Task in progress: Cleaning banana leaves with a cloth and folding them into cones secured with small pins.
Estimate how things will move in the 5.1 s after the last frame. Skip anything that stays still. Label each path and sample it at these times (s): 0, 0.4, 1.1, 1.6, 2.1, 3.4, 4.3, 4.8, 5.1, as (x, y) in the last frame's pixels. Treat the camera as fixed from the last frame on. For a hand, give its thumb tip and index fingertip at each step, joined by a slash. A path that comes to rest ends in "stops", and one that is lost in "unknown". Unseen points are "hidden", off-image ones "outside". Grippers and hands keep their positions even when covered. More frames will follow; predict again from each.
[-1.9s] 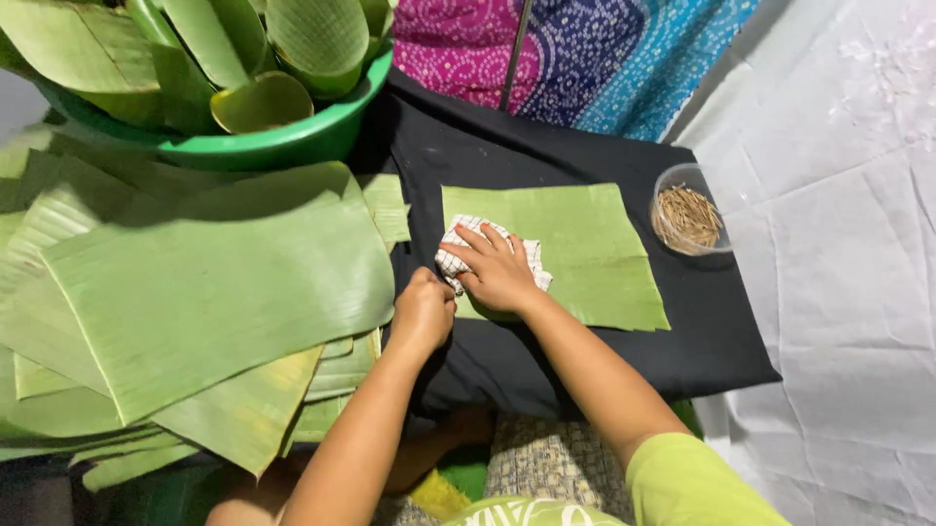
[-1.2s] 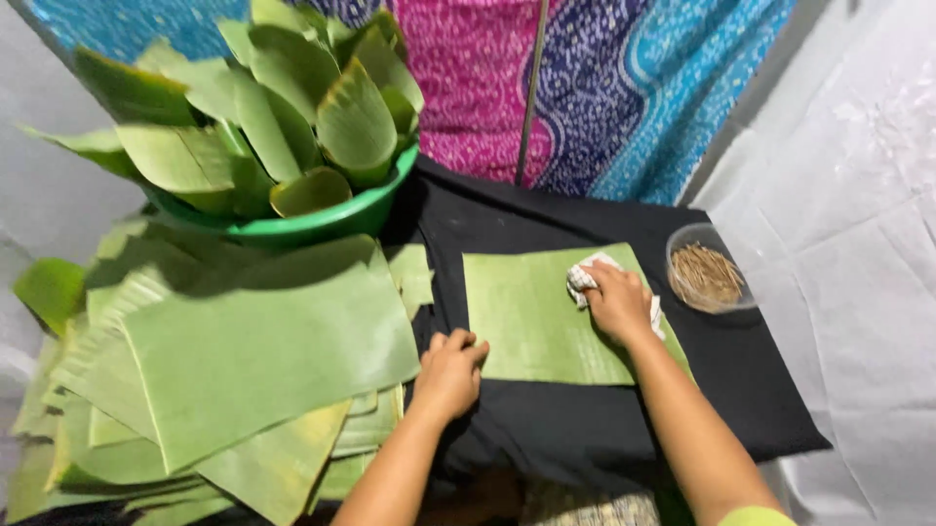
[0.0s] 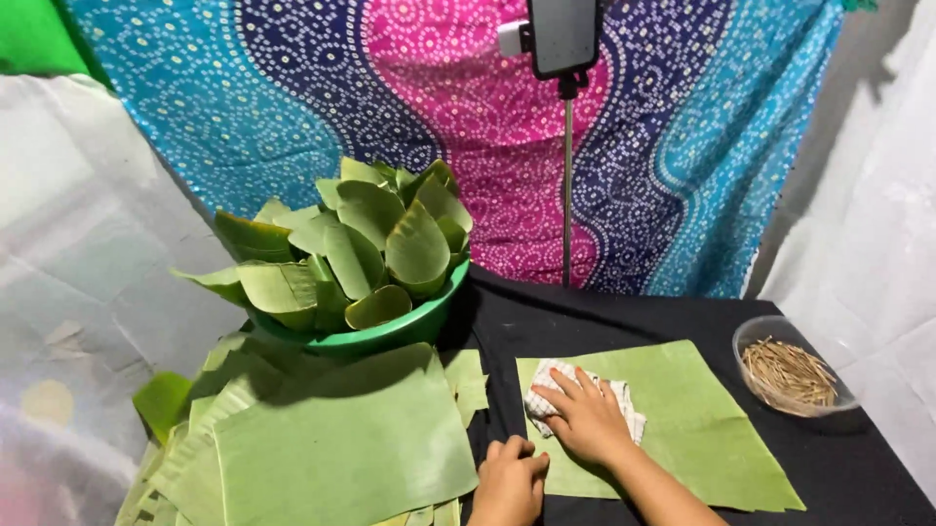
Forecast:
white checkered cloth: (576, 396) (615, 374) (540, 359) (541, 382) (548, 336) (599, 376) (619, 390) (577, 415) (609, 410)
left hand: (538, 475)/(547, 467) (539, 471)/(544, 463) (540, 474)/(544, 469) (540, 466)/(545, 466) (542, 464)/(544, 466) (540, 464)/(544, 464) (538, 460)/(539, 460) stops
right hand: (550, 419)/(538, 390) (597, 386)/(592, 361) (531, 359)/(529, 347) (522, 408)/(510, 383) (545, 339)/(542, 323) (575, 397)/(573, 366) (598, 413)/(592, 379) (571, 427)/(563, 399) (592, 428)/(586, 395)

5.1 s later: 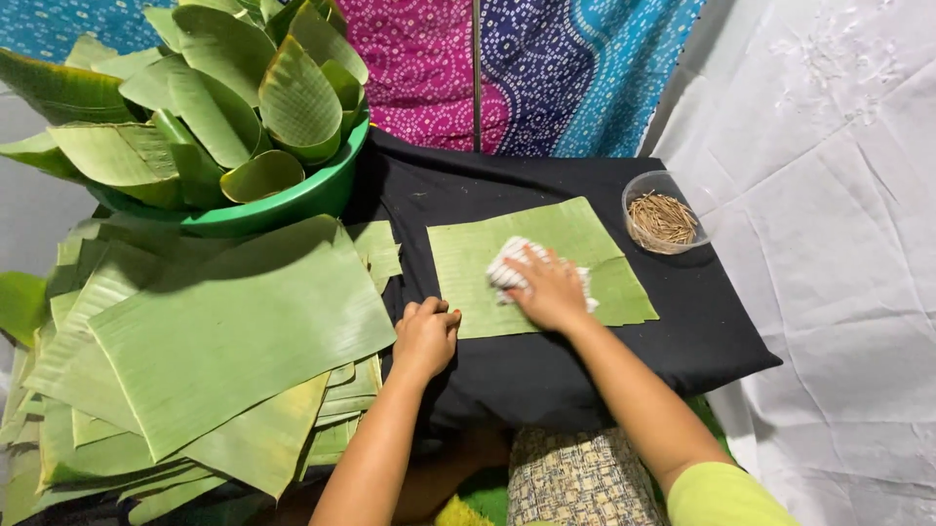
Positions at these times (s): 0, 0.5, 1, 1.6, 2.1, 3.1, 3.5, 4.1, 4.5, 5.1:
white checkered cloth: (526, 269) (557, 271) (571, 285) (544, 306) (667, 295) (724, 329) (724, 329) (724, 329) (724, 329) (583, 269)
banana leaf sheet: (537, 272) (537, 272) (537, 272) (537, 272) (537, 272) (537, 270) (552, 294) (533, 274) stops
left hand: (457, 320)/(458, 323) (457, 321)/(458, 322) (454, 321)/(455, 322) (452, 321)/(454, 321) (465, 341)/(455, 326) (433, 305)/(445, 299) (454, 320)/(423, 268) (450, 323)/(435, 279) (450, 321)/(440, 299) (448, 326)/(440, 312)
right hand: (508, 291)/(503, 263) (549, 276)/(544, 248) (546, 305)/(545, 271) (533, 323)/(523, 293) (657, 304)/(655, 279) (625, 298)/(616, 288) (653, 259)/(641, 263) (610, 213)/(605, 202) (633, 268)/(641, 239) (611, 291)/(589, 265)

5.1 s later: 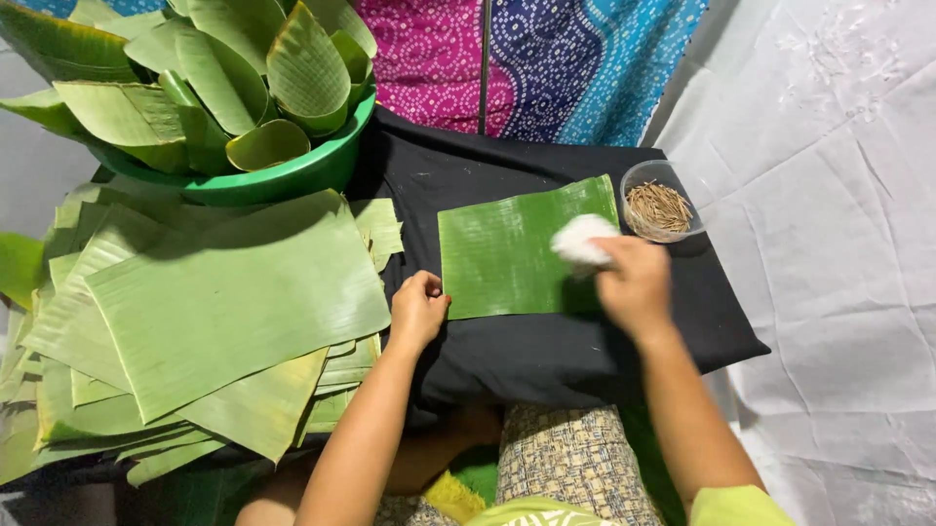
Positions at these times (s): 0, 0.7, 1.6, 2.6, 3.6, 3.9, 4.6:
white checkered cloth: (586, 241) (458, 245) (507, 212) (543, 227) (577, 264) (599, 246) (576, 241)
right hand: (610, 272)/(590, 244) (455, 269)/(445, 248) (499, 237)/(490, 213) (524, 256)/(522, 228) (556, 291)/(560, 260) (592, 260)/(584, 236) (585, 261)/(567, 240)

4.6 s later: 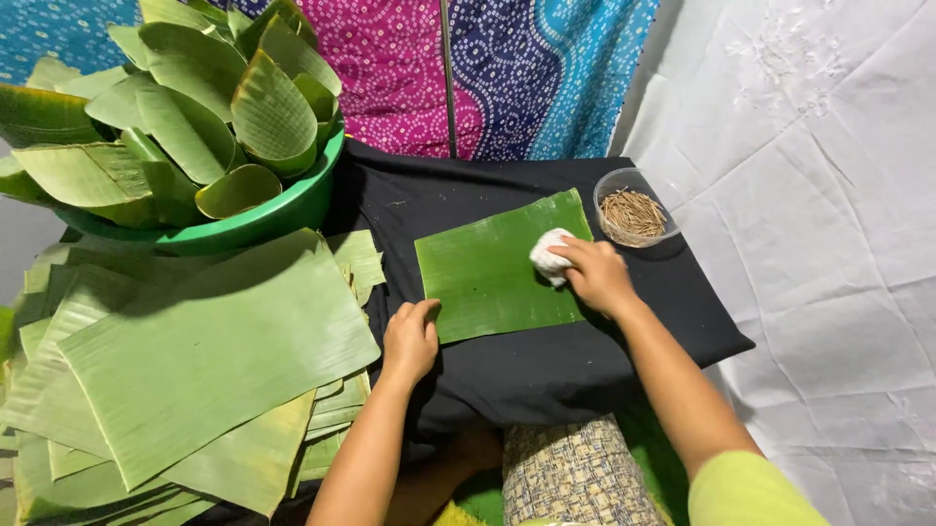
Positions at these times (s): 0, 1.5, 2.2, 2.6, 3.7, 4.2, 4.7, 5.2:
white checkered cloth: (556, 256) (675, 301) stops
banana leaf sheet: (506, 270) (519, 273) (515, 348) (513, 357) (459, 351) (469, 267) (479, 207) (489, 285)
left hand: (428, 327)/(436, 304) (437, 313)/(422, 296) (400, 319)/(414, 293) (404, 308)/(415, 286) (364, 304)/(382, 293) (347, 254)/(360, 240) (423, 269)/(412, 256) (424, 294)/(409, 261)
right hand: (570, 272)/(550, 252) (622, 232)/(618, 228) (591, 257)/(564, 248) (515, 276)/(504, 265) (629, 207)/(558, 204) (551, 237)/(551, 237) (565, 221)/(564, 220) (562, 234)/(572, 205)

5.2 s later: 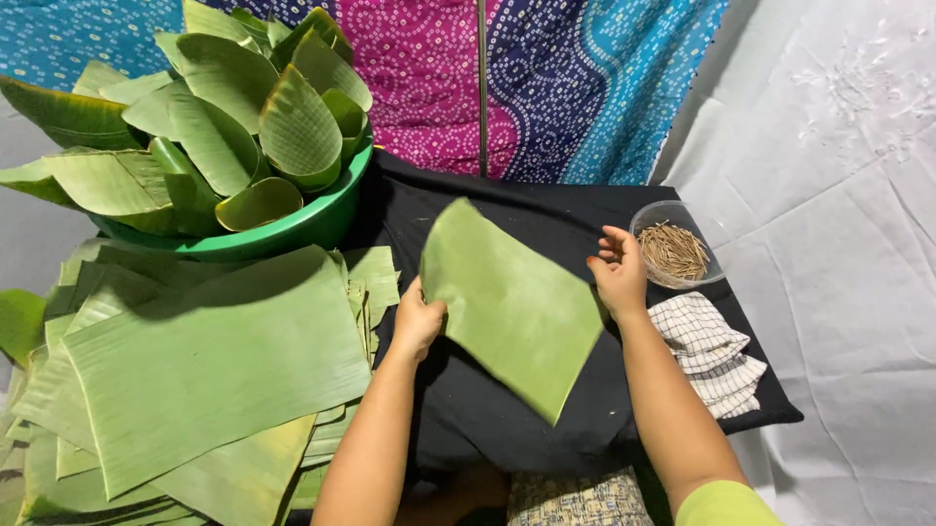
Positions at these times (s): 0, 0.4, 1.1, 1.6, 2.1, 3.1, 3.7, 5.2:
banana leaf sheet: (510, 307) (525, 326) (539, 319) (536, 284) (530, 285) (550, 336) (496, 243) (597, 217)
left hand: (443, 310)/(432, 275) (462, 316)/(454, 270) (491, 336)/(480, 299) (459, 299)/(462, 270) (496, 344)/(505, 272) (491, 405)/(486, 388) (492, 346)/(475, 336) (591, 274)/(594, 260)
right hand: (591, 260)/(604, 230) (548, 286)/(540, 280) (541, 270)/(538, 244) (525, 291)/(523, 274) (504, 297)/(502, 283) (528, 307)/(510, 290) (572, 263)/(574, 236) (721, 220)/(735, 204)

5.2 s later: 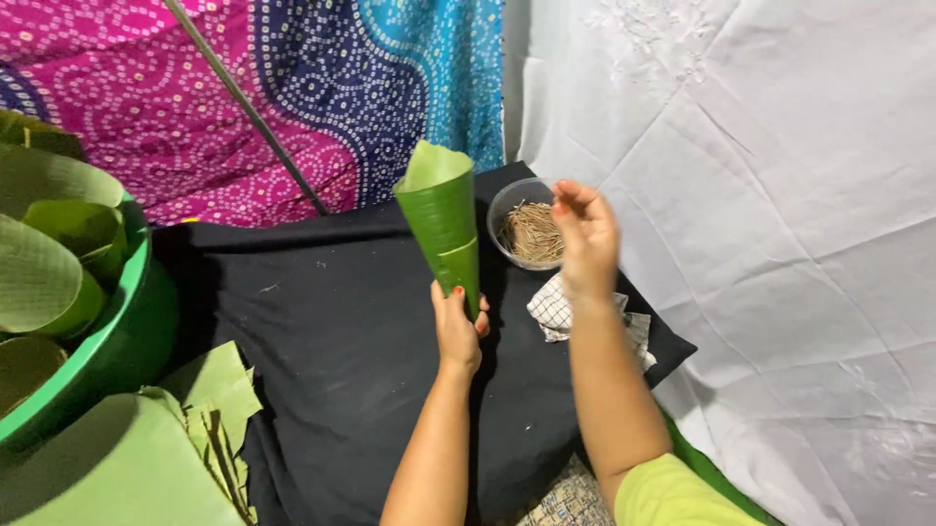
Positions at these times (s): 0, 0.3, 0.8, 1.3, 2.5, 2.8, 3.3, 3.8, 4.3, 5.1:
banana leaf sheet: (443, 226) (444, 222) (442, 220) (445, 221) (435, 220) (439, 219) (438, 215) (431, 217) (430, 211) (448, 211)
small wooden pin: hidden hidden hidden hidden (509, 212) (467, 256) (461, 264) (458, 268) (456, 268) (468, 267)
left hand: (455, 289)/(456, 271) (457, 284)/(459, 268) (456, 283)/(459, 268) (457, 285)/(459, 269) (450, 282)/(452, 266) (452, 284)/(454, 267) (440, 276)/(445, 262) (438, 277)/(442, 262) (439, 277)/(439, 262) (446, 276)/(449, 263)
right hand: (551, 203)/(560, 182) (555, 217)/(550, 224) (535, 221)/(543, 221) (545, 213)/(541, 213) (521, 221)/(519, 217) (471, 256)/(467, 251) (466, 263)/(463, 261) (465, 263)/(465, 265) (462, 265)/(463, 267) (478, 265)/(471, 265)

